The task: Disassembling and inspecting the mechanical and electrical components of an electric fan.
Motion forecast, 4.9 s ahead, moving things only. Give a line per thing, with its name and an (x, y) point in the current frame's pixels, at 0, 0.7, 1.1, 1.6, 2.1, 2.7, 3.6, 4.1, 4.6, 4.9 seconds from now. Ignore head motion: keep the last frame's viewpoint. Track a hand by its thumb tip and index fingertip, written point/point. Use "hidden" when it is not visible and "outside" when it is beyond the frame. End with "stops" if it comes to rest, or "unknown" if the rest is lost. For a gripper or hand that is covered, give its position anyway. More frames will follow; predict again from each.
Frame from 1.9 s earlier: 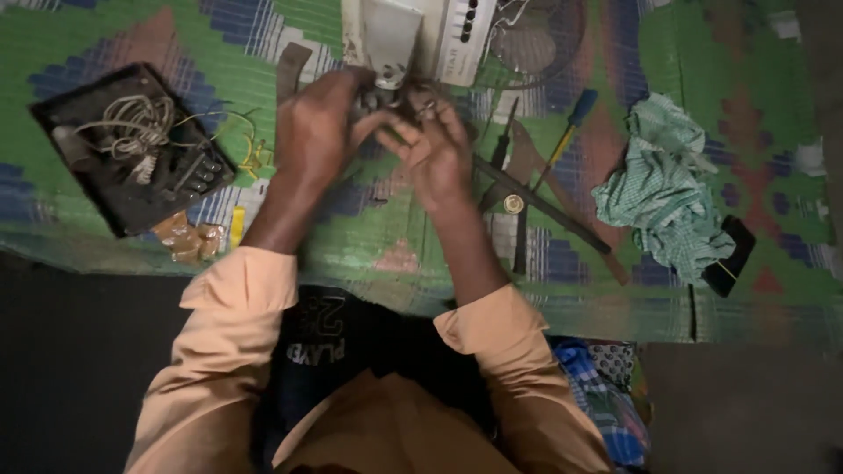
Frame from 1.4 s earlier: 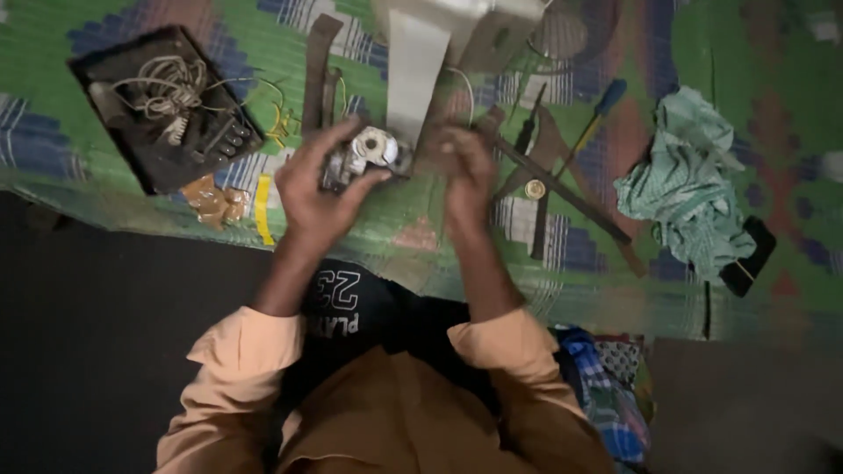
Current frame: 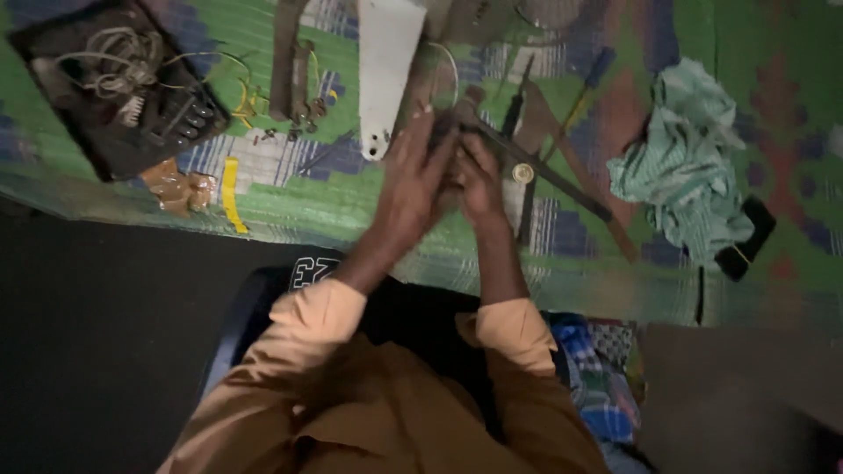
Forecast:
grey metal pivot bracket: hidden (442, 157) (442, 156) (445, 158) (443, 159) (443, 159) (444, 155) (446, 157) (432, 159) (425, 166)
left hand: (460, 186)/(454, 126) (417, 312)/(418, 305) (419, 317)/(416, 314) (417, 292)/(412, 293) (340, 136)/(320, 108) (448, 178)/(447, 135) (405, 132)/(405, 119) (389, 157)/(388, 140) (399, 167)/(395, 156) (406, 170)/(405, 159)
right hand: (457, 150)/(452, 140) (458, 148)/(451, 141) (456, 147)/(447, 141) (460, 147)/(452, 142) (461, 148)/(452, 142) (462, 148)/(456, 137) (449, 160)/(455, 131) (447, 170)/(469, 133) (433, 173)/(452, 140) (424, 183)/(436, 152)

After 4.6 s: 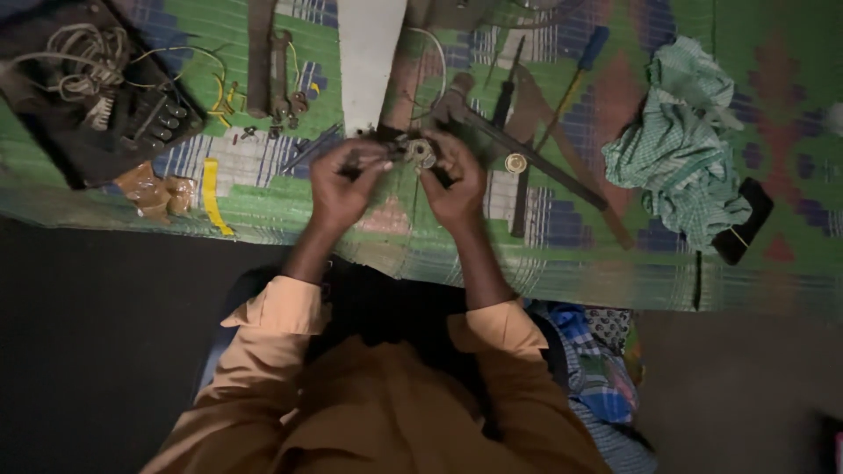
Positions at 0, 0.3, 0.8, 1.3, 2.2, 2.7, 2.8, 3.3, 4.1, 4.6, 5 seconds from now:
grey metal pivot bracket: (419, 153) (411, 160) (410, 160) (414, 160) (416, 164) (413, 165) (413, 165) (410, 170) (448, 151) (441, 180) (439, 181)
small metal bolt: (394, 150) hidden hidden hidden hidden hidden hidden hidden (398, 159) (402, 166) (404, 174)
left hand: (385, 162)/(380, 151) (391, 166)/(390, 155) (390, 165)/(385, 154) (391, 164)/(385, 157) (393, 163)/(384, 160) (397, 171)/(389, 162) (396, 172)/(388, 162) (400, 177)/(387, 168) (385, 159)/(382, 157) (395, 171)/(390, 160) (397, 177)/(395, 168)
right hand: (421, 167)/(438, 131) (411, 177)/(422, 145) (410, 175)/(422, 144) (416, 169)/(423, 136) (411, 191)/(424, 133) (419, 184)/(421, 142) (427, 180)/(424, 141) (417, 191)/(417, 147) (445, 177)/(455, 126) (423, 184)/(431, 156) (415, 181)/(419, 170)

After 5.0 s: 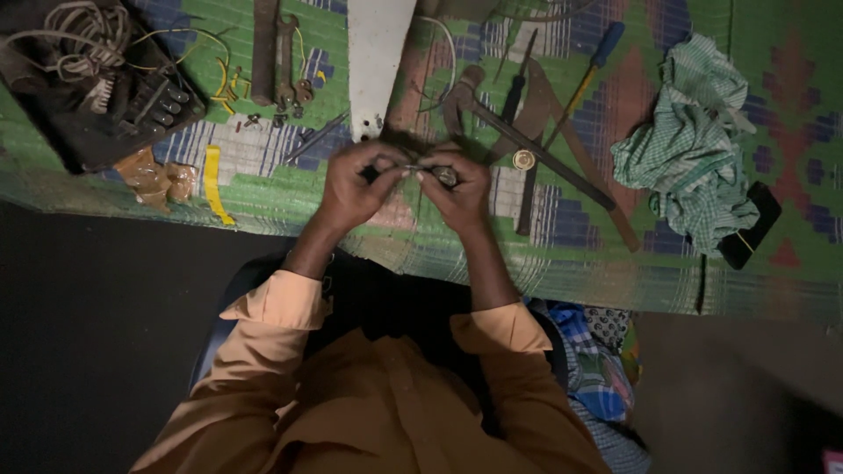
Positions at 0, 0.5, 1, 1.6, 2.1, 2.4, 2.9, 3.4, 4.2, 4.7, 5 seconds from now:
grey metal pivot bracket: (445, 175) (445, 175) (436, 179) (439, 180) (445, 178) (444, 180) (443, 180) (460, 165) (434, 161) (423, 164) (423, 163)
small metal bolt: (411, 167) (411, 167) (411, 171) (411, 172) (414, 166) (411, 169) (409, 172) (394, 159) (406, 164) stops
right hand: (421, 174)/(426, 163) (422, 174)/(426, 164) (416, 180)/(419, 167) (418, 179)/(420, 167) (419, 176)/(427, 163) (415, 178)/(423, 165) (414, 176)/(421, 167) (483, 154)/(454, 141) (444, 157)/(444, 134) (428, 166)/(426, 146) (429, 166)/(428, 145)

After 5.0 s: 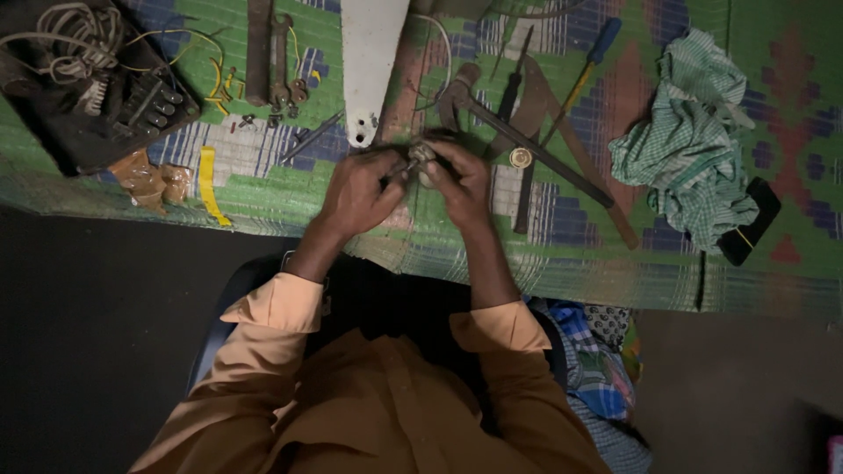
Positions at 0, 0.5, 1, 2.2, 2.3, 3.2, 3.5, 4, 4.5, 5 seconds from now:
left hand: (402, 175)/(400, 166) (405, 179)/(399, 171) (410, 176)/(406, 167) (413, 179)/(406, 149) (411, 183)/(406, 146) (406, 184)/(413, 159) (404, 182)/(409, 157) (406, 179)/(405, 149) stops
right hand: (428, 164)/(426, 142) (424, 168)/(420, 148) (428, 163)/(423, 145) (431, 170)/(425, 158) (430, 174)/(424, 159) (420, 183)/(444, 118) (418, 183)/(439, 120) (418, 184)/(426, 141) (420, 181)/(424, 144) (419, 168)/(420, 147)

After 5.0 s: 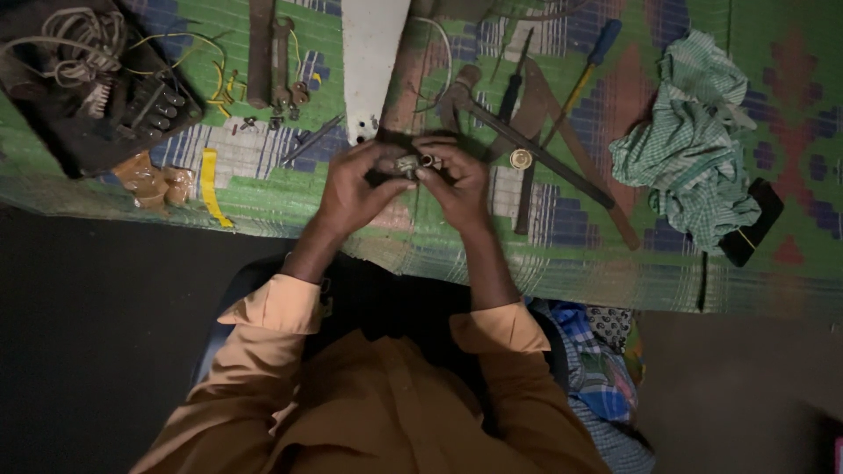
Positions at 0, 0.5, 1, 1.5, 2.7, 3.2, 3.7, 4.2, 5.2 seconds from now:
grey metal pivot bracket: (415, 165) (413, 161) (412, 160) (411, 159) (410, 159) (409, 155) (407, 155) (407, 154) (424, 148)
left hand: (411, 184)/(405, 151) (403, 173)/(401, 140) (408, 182)/(404, 145) (408, 182)/(403, 148) (408, 182)/(397, 162) (410, 174)/(393, 131) (404, 171)/(398, 148) (401, 166)/(395, 154) (378, 157)/(382, 139)
right hand: (419, 170)/(420, 150) (420, 172)/(420, 153) (421, 167)/(421, 150) (422, 164)/(421, 148) (419, 167)/(421, 150) (421, 162)/(423, 146) (421, 163)/(422, 150) (421, 163)/(424, 153) (447, 150)/(443, 144)

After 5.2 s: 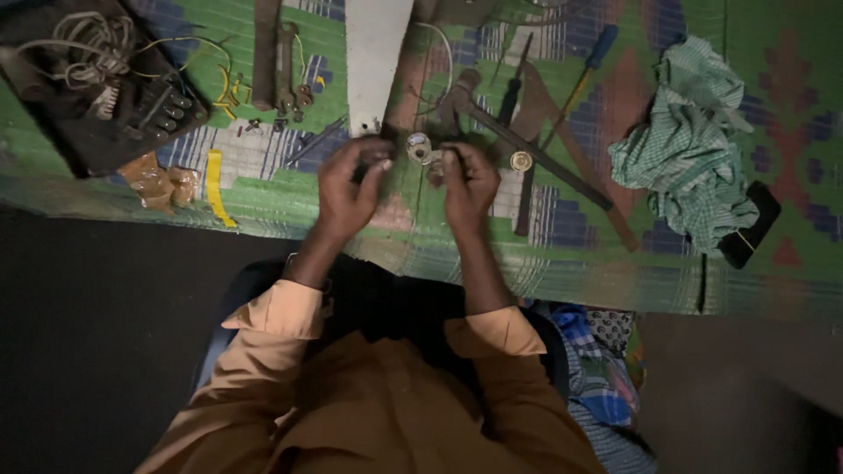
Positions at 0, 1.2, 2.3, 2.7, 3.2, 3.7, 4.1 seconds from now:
grey metal pivot bracket: (424, 151) (408, 147) (406, 155) (401, 165) stops
left hand: (379, 160)/(383, 142) (391, 168)/(390, 155) (391, 170)/(381, 133) (396, 179)/(399, 150) (397, 181)/(400, 150) (400, 182)/(394, 149) (393, 175)/(396, 147)
right hand: (447, 154)/(444, 147) (423, 163)/(426, 152) (433, 165)/(438, 156) (424, 178)/(427, 169) (425, 175)/(426, 165) (427, 169)/(430, 160) (425, 168)/(426, 159)

